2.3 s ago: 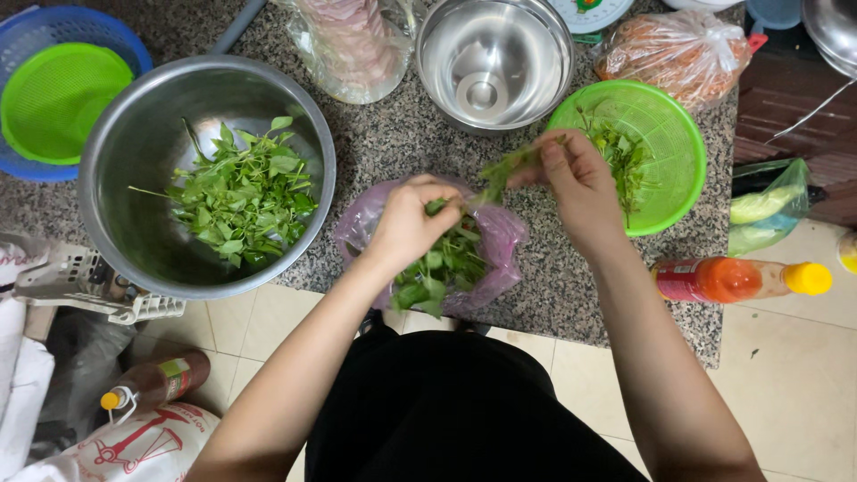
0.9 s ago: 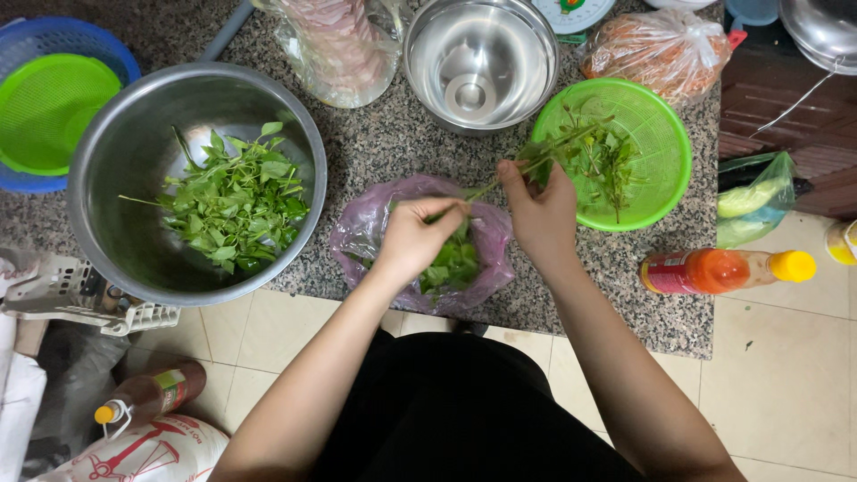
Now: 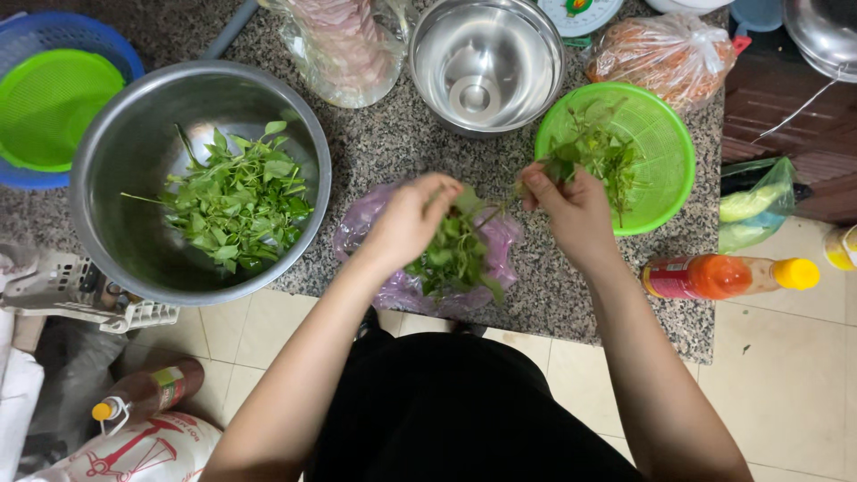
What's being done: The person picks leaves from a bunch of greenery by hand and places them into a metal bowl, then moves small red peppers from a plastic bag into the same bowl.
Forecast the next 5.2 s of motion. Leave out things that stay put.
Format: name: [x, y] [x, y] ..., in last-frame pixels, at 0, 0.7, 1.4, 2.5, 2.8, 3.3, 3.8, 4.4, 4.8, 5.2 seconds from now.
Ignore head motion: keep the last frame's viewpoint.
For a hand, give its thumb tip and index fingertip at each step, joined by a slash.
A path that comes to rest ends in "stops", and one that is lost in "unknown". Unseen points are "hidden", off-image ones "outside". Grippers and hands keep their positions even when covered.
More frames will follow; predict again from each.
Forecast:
pink plastic bag: [428, 246] [428, 246] [428, 246] [428, 246] [428, 246] [428, 246] [428, 246] [428, 246] [430, 246] [423, 229]
long branching herb sprig: [525, 190] [511, 186] [498, 171] [493, 173] [489, 178] [510, 163] [516, 167] [596, 173] stops
left hand: [444, 191]/[453, 186] [447, 196]/[457, 189] [321, 196]/[328, 187] [424, 224]/[443, 215] [432, 225]/[443, 224] [396, 199]/[406, 196] [427, 214]/[432, 208] [221, 179]/[193, 177] [394, 236]/[409, 223] [383, 254]/[402, 193]
right hand: [533, 174]/[526, 177] [510, 173]/[502, 174] [529, 145]/[519, 149] [526, 151]/[516, 156] [520, 154]/[511, 156] [561, 145]/[552, 141] [557, 153]/[548, 149] [598, 175]/[592, 175] [475, 258]/[475, 252] [491, 231]/[502, 218]

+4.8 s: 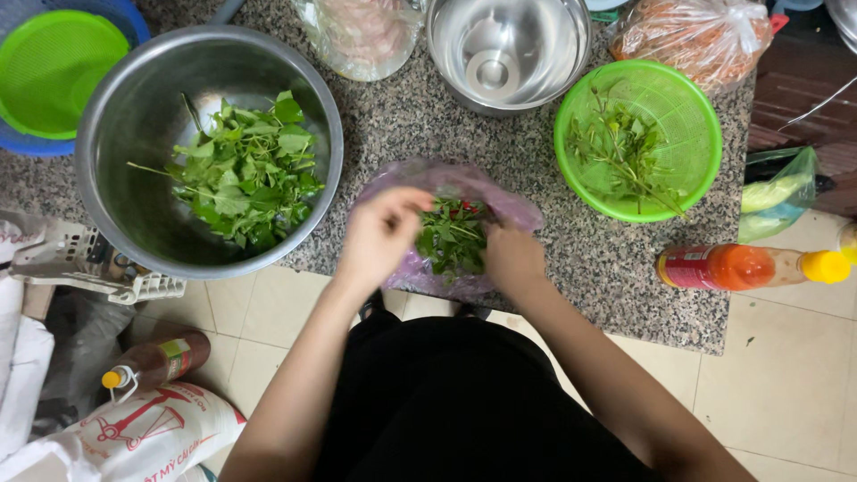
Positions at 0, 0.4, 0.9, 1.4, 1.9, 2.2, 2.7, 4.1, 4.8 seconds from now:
pink plastic bag: [447, 228] [440, 210] [447, 207] [461, 207] stops
straight-stemmed herb sprig: [455, 229] [455, 229] [455, 229] [487, 198] [504, 194] [513, 195] [503, 188] [502, 197] [543, 191]
left hand: [411, 217]/[426, 203] [396, 235]/[418, 173] [424, 220]/[428, 189] [460, 212]/[462, 198] [424, 176]/[432, 171] [478, 224]/[475, 212] [413, 189]/[423, 194] [438, 197]/[442, 200] [486, 210]/[487, 198]
right hand: [490, 243]/[490, 237] [506, 216]/[519, 202] [501, 216]/[499, 201] [501, 211]/[500, 203] [517, 207]/[518, 201] [508, 211]/[512, 208] [523, 198]/[521, 196] [502, 200]/[496, 197] [521, 195]/[520, 169]

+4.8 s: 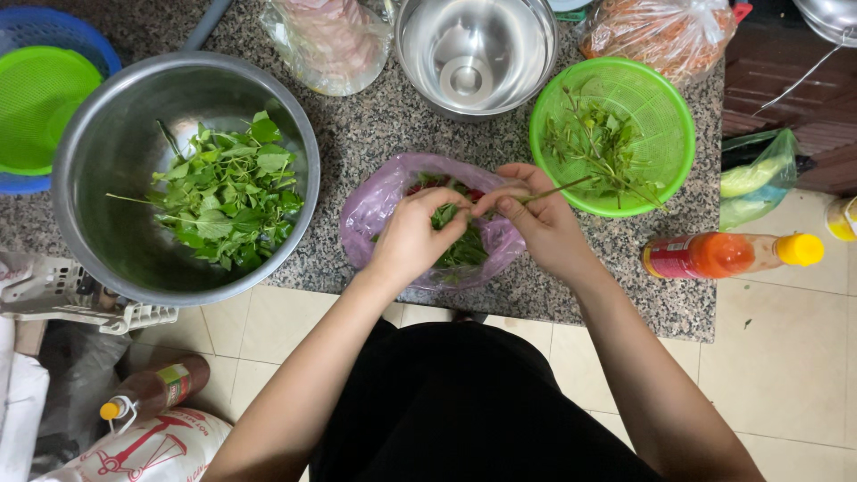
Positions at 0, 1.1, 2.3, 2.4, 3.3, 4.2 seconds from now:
straight-stemmed herb sprig: [502, 204] [489, 191] [480, 203] [477, 196] [488, 201] [618, 168]
left hand: [464, 217]/[465, 204] [449, 226]/[448, 215] [456, 227]/[461, 214] [458, 225]/[459, 216] [454, 233]/[462, 219] [279, 212]/[258, 180]
right hand: [499, 199]/[497, 172] [492, 190]/[492, 181] [487, 196]/[477, 177] [475, 204]/[472, 193] [505, 188]/[497, 193] [452, 208]/[444, 199]

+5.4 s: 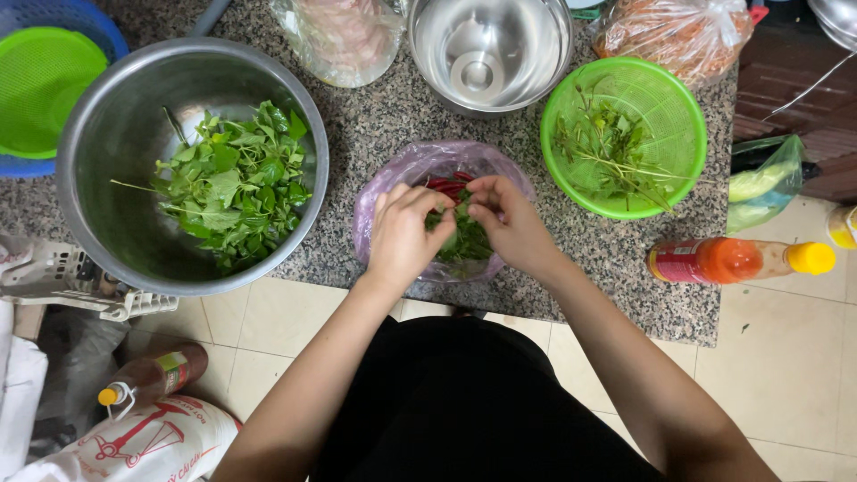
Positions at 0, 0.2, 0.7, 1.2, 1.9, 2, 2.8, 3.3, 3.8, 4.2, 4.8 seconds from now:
small broad-leaved herb sprig: [459, 209] [461, 217] [444, 203] [270, 144] hidden hidden hidden hidden hidden hidden hidden
left hand: [448, 217]/[447, 206] [449, 204]/[449, 196] [405, 188]/[416, 193] [240, 165]/[268, 160] [422, 265]/[429, 258] [421, 270]/[426, 262] [430, 240]/[430, 225] [446, 228]/[450, 217] [454, 229]/[456, 222] [458, 231]/[458, 229] [464, 185]/[472, 184]
right hand: [471, 211]/[471, 190] [466, 208]/[462, 191] [627, 143]/[640, 138] [491, 225]/[487, 214] [481, 262]/[491, 245] [484, 262]/[497, 244] [476, 231]/[478, 223] [480, 232]/[481, 222] [481, 232]/[484, 205] [468, 237]/[470, 215] [481, 202]/[491, 198]

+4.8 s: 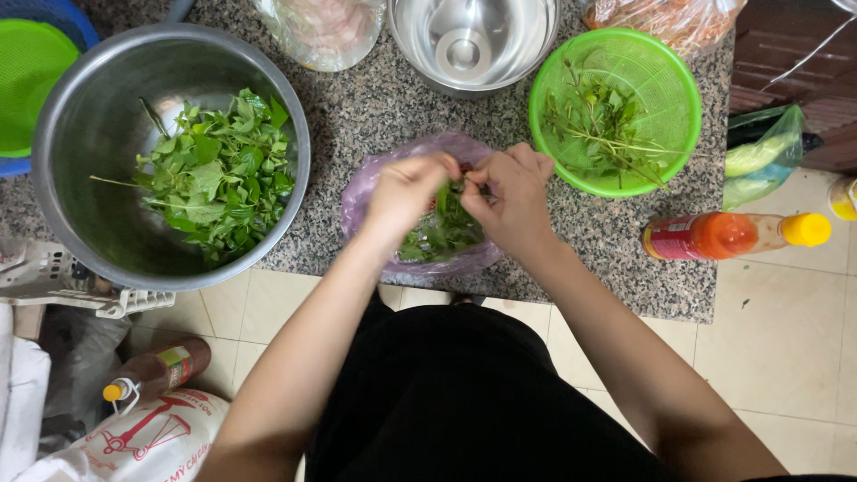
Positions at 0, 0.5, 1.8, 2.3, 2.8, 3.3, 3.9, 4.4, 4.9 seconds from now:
long pale green leaf: [445, 208] [397, 173] [186, 188] stops
long narrow green leaf: hidden hidden hidden hidden [303, 151] [268, 166] stops
short herb sprig: hidden hidden hidden hidden hidden [439, 224] [436, 217] [389, 218] [231, 174]
left hand: [450, 172]/[458, 171] [328, 152]/[341, 141] [413, 231]/[411, 222] [409, 218]/[412, 208] [289, 149]/[292, 150] [386, 231]/[396, 217] [420, 231]/[422, 217] [371, 200]/[372, 189] [277, 207]/[281, 186]
right hand: [467, 189]/[477, 185] [593, 163]/[610, 141] [458, 215]/[457, 206] [466, 196]/[462, 188] [467, 226]/[466, 224] [456, 241]/[462, 236] [451, 223]/[452, 213] [468, 206]/[467, 202] [573, 143]/[577, 138]

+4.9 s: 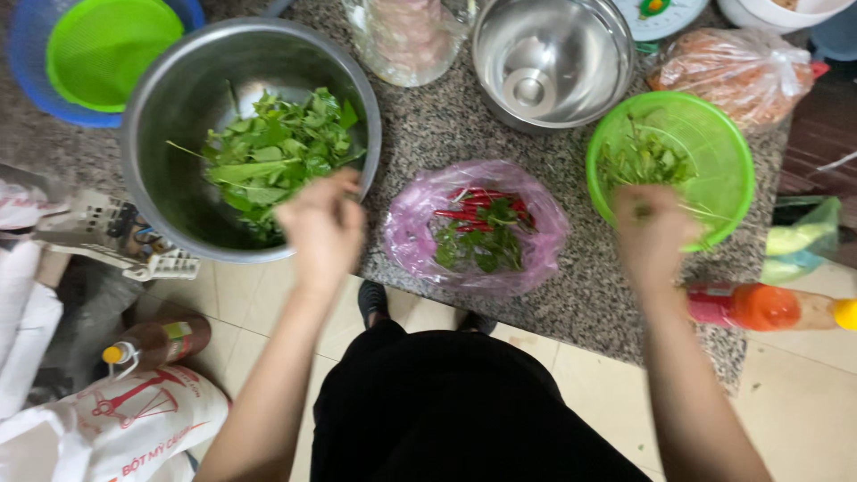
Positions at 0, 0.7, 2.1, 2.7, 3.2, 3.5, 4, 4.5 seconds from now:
handful of loose herb leaves: [482, 241] [482, 241] [477, 247] [466, 258] [507, 246] [511, 252] [512, 254] [520, 254]
bunch of small red peppers: [481, 209] [481, 209] [481, 209] [481, 209] [481, 209] [500, 212] [507, 208] [509, 209]
left hand: [344, 204]/[351, 186] [445, 245]/[456, 235] [426, 270]/[436, 226] [432, 271]/[441, 259] [464, 239]/[468, 240] [453, 230]/[469, 212] [460, 226]/[459, 220] [468, 184]/[489, 171]
right hand: [624, 194]/[628, 190] [520, 274]/[514, 264] [473, 283]/[485, 243] [443, 289]/[447, 252] [501, 269]/[498, 255] [503, 275]/[500, 260] [493, 277]/[493, 255] [494, 267]/[499, 255]

